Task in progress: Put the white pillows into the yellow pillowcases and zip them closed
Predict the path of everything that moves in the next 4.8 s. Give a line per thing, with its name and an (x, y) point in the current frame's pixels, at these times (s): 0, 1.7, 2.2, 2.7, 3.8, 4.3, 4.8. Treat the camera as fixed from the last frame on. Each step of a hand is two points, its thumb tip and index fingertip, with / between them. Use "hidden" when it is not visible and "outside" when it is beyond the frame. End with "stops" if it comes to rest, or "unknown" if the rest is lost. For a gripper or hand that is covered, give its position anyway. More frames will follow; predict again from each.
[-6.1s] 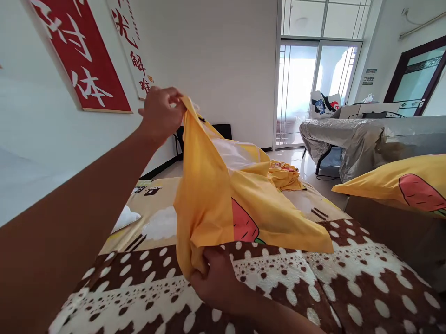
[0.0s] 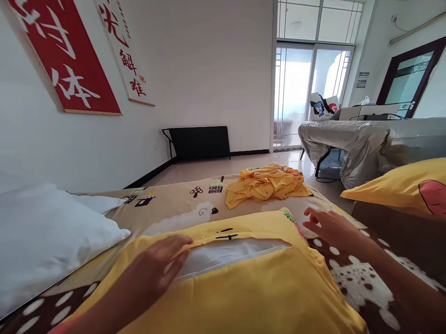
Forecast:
yellow pillowcase with carrot print: (233, 283) (221, 261) (224, 279) (220, 273) (215, 274) stops
white pillow: (230, 254) (205, 262) (205, 274) (196, 277) (193, 283) stops
right hand: (305, 221)/(304, 218) (283, 229)/(277, 229) (286, 228)/(276, 223) (289, 220)/(279, 215) (289, 218)/(282, 215) (292, 220)/(281, 210) (289, 217)/(281, 215)

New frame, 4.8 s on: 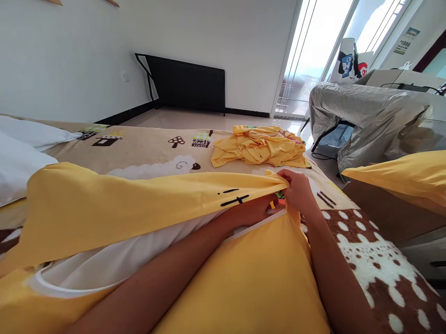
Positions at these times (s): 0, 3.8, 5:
yellow pillowcase with carrot print: (174, 241) (186, 240) (176, 246)
white pillow: (136, 252) (148, 258) (138, 262)
left hand: (281, 210)/(279, 211) (273, 194)/(278, 189) (275, 190)/(278, 185)

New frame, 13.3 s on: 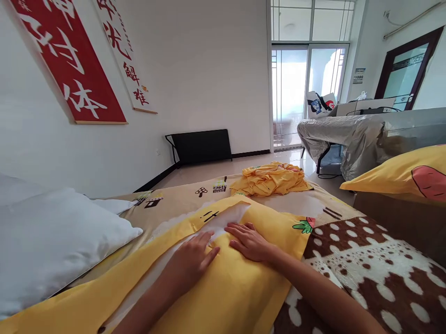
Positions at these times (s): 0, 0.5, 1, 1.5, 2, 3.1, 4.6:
yellow pillowcase with carrot print: (199, 274) (211, 255) (215, 237) (222, 237) (221, 238) (225, 241) (224, 247)
white pillow: (206, 234) (199, 242) (215, 238) (219, 242) (221, 247) (228, 253) (227, 256)
left hand: (217, 250)/(215, 243) (225, 255)/(229, 263) (262, 253)/(261, 266) unknown
right hand: (229, 241)/(223, 229) (247, 245)/(239, 224) (273, 253)/(281, 247) (283, 229)/(278, 228) (295, 227)/(291, 228) (306, 229)/(301, 229) (304, 233)/(302, 233)

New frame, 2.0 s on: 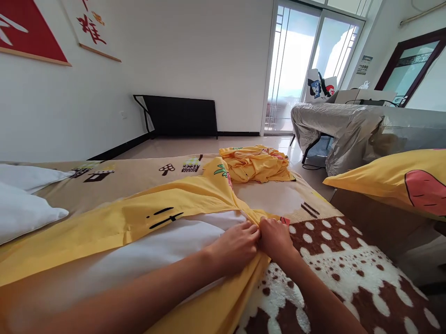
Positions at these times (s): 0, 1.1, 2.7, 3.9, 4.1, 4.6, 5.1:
yellow pillowcase with carrot print: (160, 241) (172, 241) (170, 249) (165, 251) stops
white pillow: (157, 255) (173, 258) (170, 262) (169, 263) stops
left hand: (251, 254)/(250, 252) (267, 227)/(272, 226) (259, 238)/(266, 231) (258, 237)/(269, 234) (263, 237)/(267, 241) (266, 229)/(272, 227) (263, 234)/(273, 227)
right hand: (265, 229)/(261, 229) (278, 232)/(273, 230) (275, 236)/(273, 235) (270, 228)/(268, 228) (275, 232)/(272, 230) (274, 229)/(270, 229) (270, 225)/(268, 225)

